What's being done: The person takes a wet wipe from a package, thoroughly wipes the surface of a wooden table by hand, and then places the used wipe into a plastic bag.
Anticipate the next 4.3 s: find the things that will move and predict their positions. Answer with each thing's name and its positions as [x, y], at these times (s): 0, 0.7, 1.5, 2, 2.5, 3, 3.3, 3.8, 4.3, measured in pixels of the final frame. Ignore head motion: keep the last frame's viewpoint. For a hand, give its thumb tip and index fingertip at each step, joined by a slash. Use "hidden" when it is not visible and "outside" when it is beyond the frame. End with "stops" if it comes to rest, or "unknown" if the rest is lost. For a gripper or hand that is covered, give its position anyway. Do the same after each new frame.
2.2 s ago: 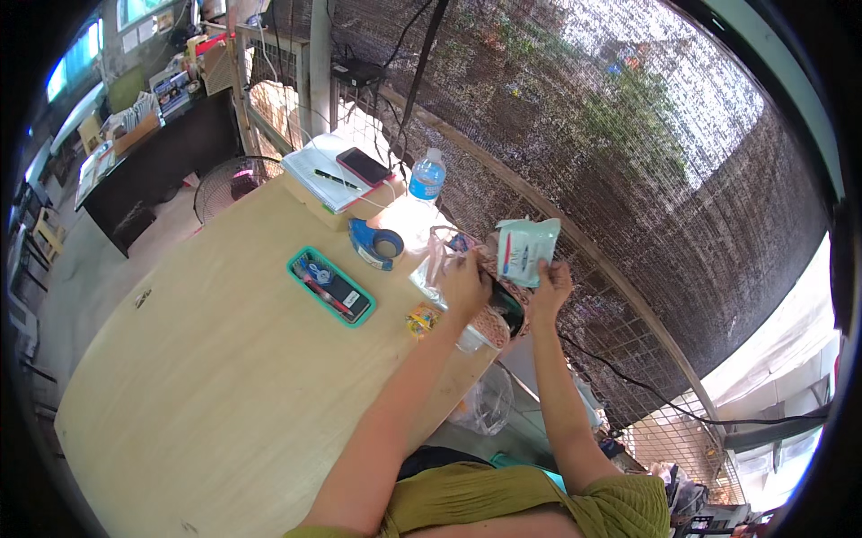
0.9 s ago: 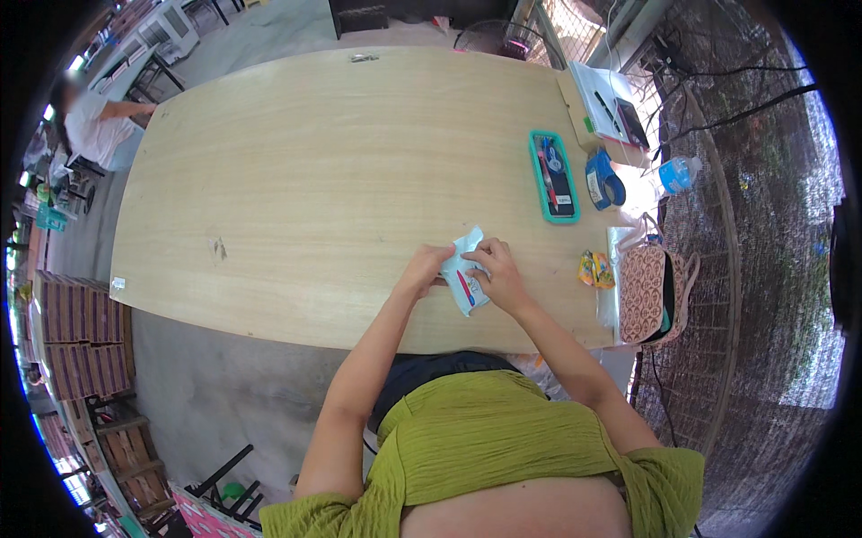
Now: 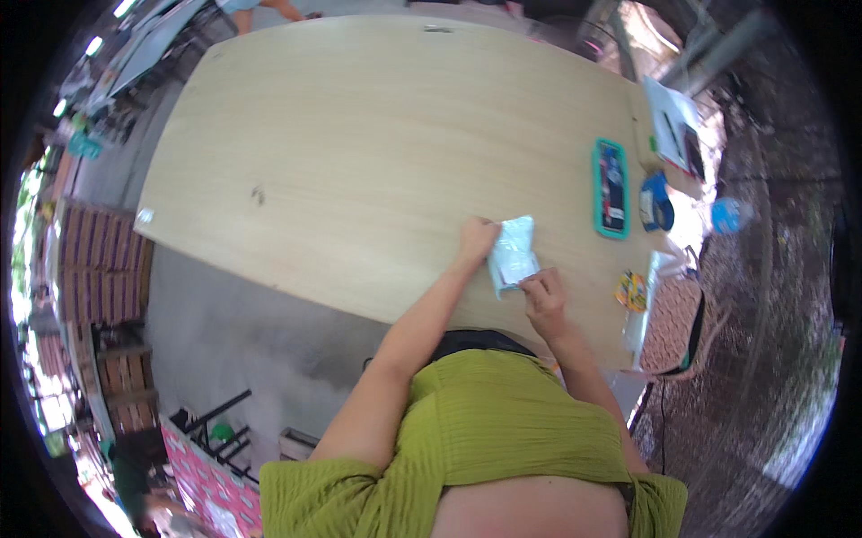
pale green wet wipe pack: [513, 256] [527, 277] [531, 284] [534, 283] [528, 283] [535, 283] [696, 354] [697, 321] hidden
white wet wipe: hidden hidden [512, 239] [521, 212] [437, 213] stops
left hand: [500, 225]/[494, 235] [515, 271]/[517, 269] [516, 275]/[520, 270] [508, 219]/[518, 211] [450, 213]/[443, 188] [526, 259]/[528, 257] [656, 304]/[667, 285] [683, 272]/[683, 268] [685, 287]/[681, 284]
right hand: [527, 289]/[524, 286] [530, 310]/[529, 306] [536, 313]/[535, 310] [552, 320]/[552, 315] [535, 287]/[538, 269] [534, 274]/[568, 254] [683, 352]/[699, 347] [687, 331]/[702, 308] [685, 324]/[692, 312]

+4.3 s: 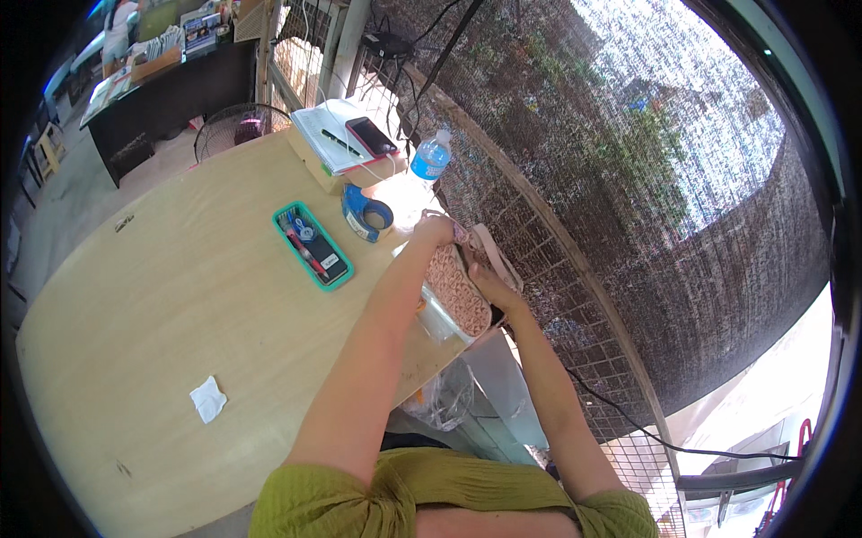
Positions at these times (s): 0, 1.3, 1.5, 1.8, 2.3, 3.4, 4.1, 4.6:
pink patterned zip bag: [463, 286] [473, 300] [474, 300] [472, 298] [480, 299] [481, 298] [487, 292] [467, 284]
left hand: [446, 241]/[442, 242] [485, 277]/[467, 231] [490, 281]/[480, 233] [490, 294]/[490, 240] [482, 288]/[485, 252] [476, 284]/[490, 257] [471, 307]/[481, 277] [198, 404]/[193, 403]
right hand: [465, 274]/[465, 257] [477, 251]/[479, 247] [492, 270]/[495, 264] [494, 266]/[497, 264] [511, 269]/[509, 267] [535, 315]/[531, 310] [527, 329]/[544, 312] [290, 411]/[271, 396]

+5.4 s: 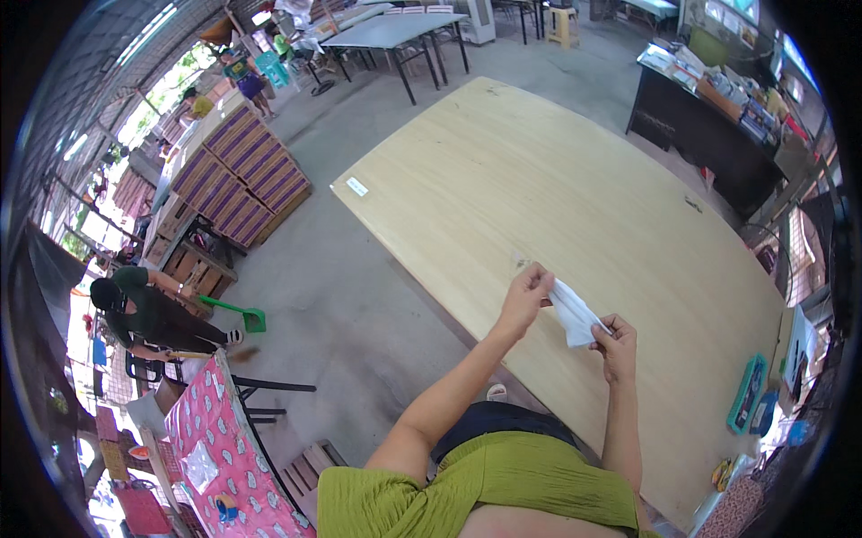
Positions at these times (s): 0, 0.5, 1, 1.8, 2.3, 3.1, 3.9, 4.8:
white wet wipe: [574, 313] [550, 304] [583, 346] [624, 355] [628, 343] [560, 330] [466, 226] [479, 204]
left hand: [552, 272]/[553, 280] [541, 261]/[542, 273] [553, 302]/[554, 310] [594, 335]/[592, 332] [504, 312]/[499, 293] [482, 312]/[468, 289] [408, 248]/[384, 248] [397, 231]/[373, 226]
right hand: [593, 326]/[594, 324] [587, 338]/[587, 322] [584, 334]/[580, 332] [647, 351]/[644, 337] [605, 362]/[594, 346] [527, 364]/[526, 332] [440, 255]/[441, 229] [466, 245]/[462, 217]

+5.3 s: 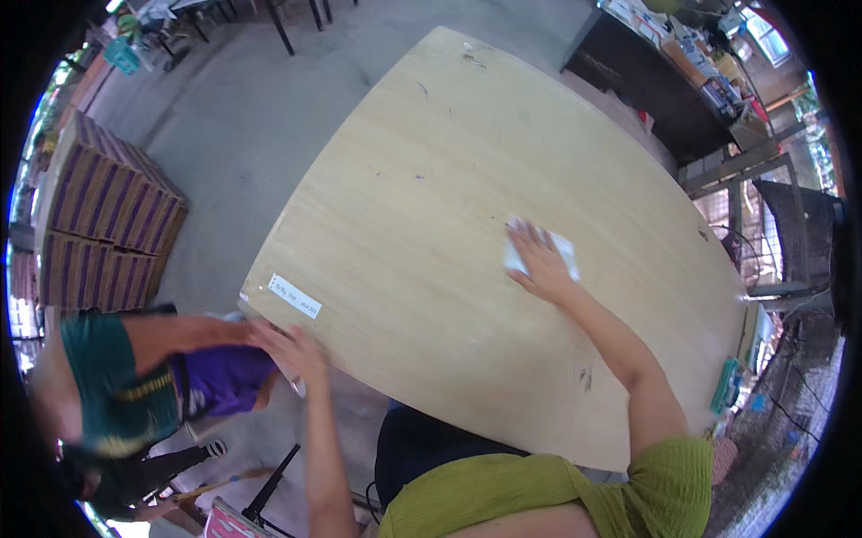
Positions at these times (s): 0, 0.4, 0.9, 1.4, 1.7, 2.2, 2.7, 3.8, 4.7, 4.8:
white wet wipe: [541, 256] [475, 195] [461, 221] [550, 233] [550, 237] [496, 272] [528, 230] [485, 234] [462, 176] [416, 183]
left hand: [296, 327]/[257, 327] [263, 284]/[239, 288] [251, 271]/[230, 273] [254, 268]/[229, 275] [254, 270]/[230, 273] [249, 278]/[227, 279] [250, 273]/[228, 274] [252, 273]/[230, 274] [261, 268]/[241, 255] [259, 271]/[240, 258]
right hand: [510, 271]/[514, 229] [440, 216]/[441, 173] [419, 217]/[445, 178] [547, 203]/[563, 177] [507, 200]/[523, 168] [457, 242]/[461, 197] [497, 181]/[510, 146] [460, 180]/[487, 151] [425, 136]/[446, 105] [367, 160]/[382, 123]

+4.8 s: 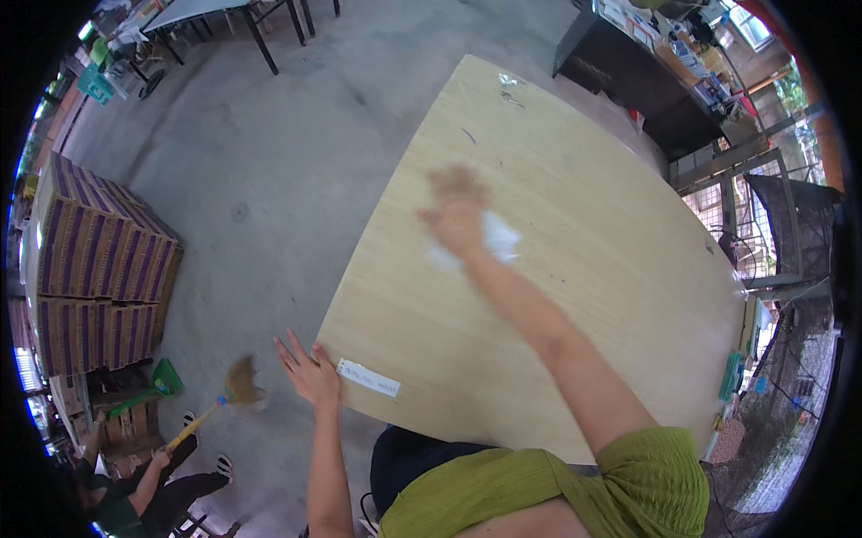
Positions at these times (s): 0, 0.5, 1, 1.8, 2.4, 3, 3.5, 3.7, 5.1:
white wet wipe: [480, 241] [547, 243] [455, 378] [587, 447] [609, 416] [621, 401] [624, 403] [660, 404] [588, 436]
left hand: [316, 344]/[289, 331] [315, 343]/[294, 332] [310, 338]/[297, 332] [303, 332]/[293, 332] [297, 332]/[283, 330] [293, 327]/[271, 317] [502, 404]/[467, 378] [566, 421]/[550, 394] [557, 492]/[524, 492]
right hand: [423, 216]/[438, 175] [524, 192]/[550, 168] [397, 365]/[401, 320] [588, 407]/[618, 389] [614, 378]/[643, 368] [629, 363]/[658, 355] [641, 366]/[664, 358] [667, 373]/[685, 366] [547, 449]/[554, 423]

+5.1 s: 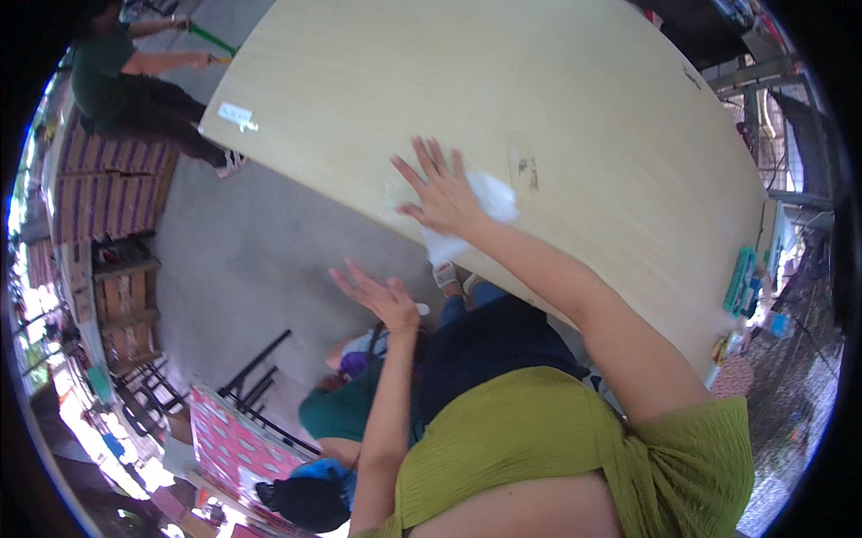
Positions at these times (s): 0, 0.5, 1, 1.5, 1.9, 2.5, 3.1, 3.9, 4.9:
white wet wipe: [469, 213] [577, 310] [613, 318] [503, 260] [535, 270] [531, 289] [522, 279] [519, 272] [549, 296]
left hand: [397, 277]/[350, 260] [427, 275]/[382, 267] [470, 302]/[432, 296] [460, 300]/[439, 291] [474, 284]/[452, 276] [452, 293]/[455, 277] [421, 329]/[431, 314] [416, 370]/[431, 345] [401, 400]/[411, 381]
right hand: [400, 212]/[397, 160] [524, 310]/[530, 260] [548, 324]/[559, 278] [487, 201]/[495, 161] [543, 293]/[530, 280] [538, 296]/[547, 284] [530, 287]/[541, 276] [530, 281]/[540, 270] [545, 298]/[556, 287]

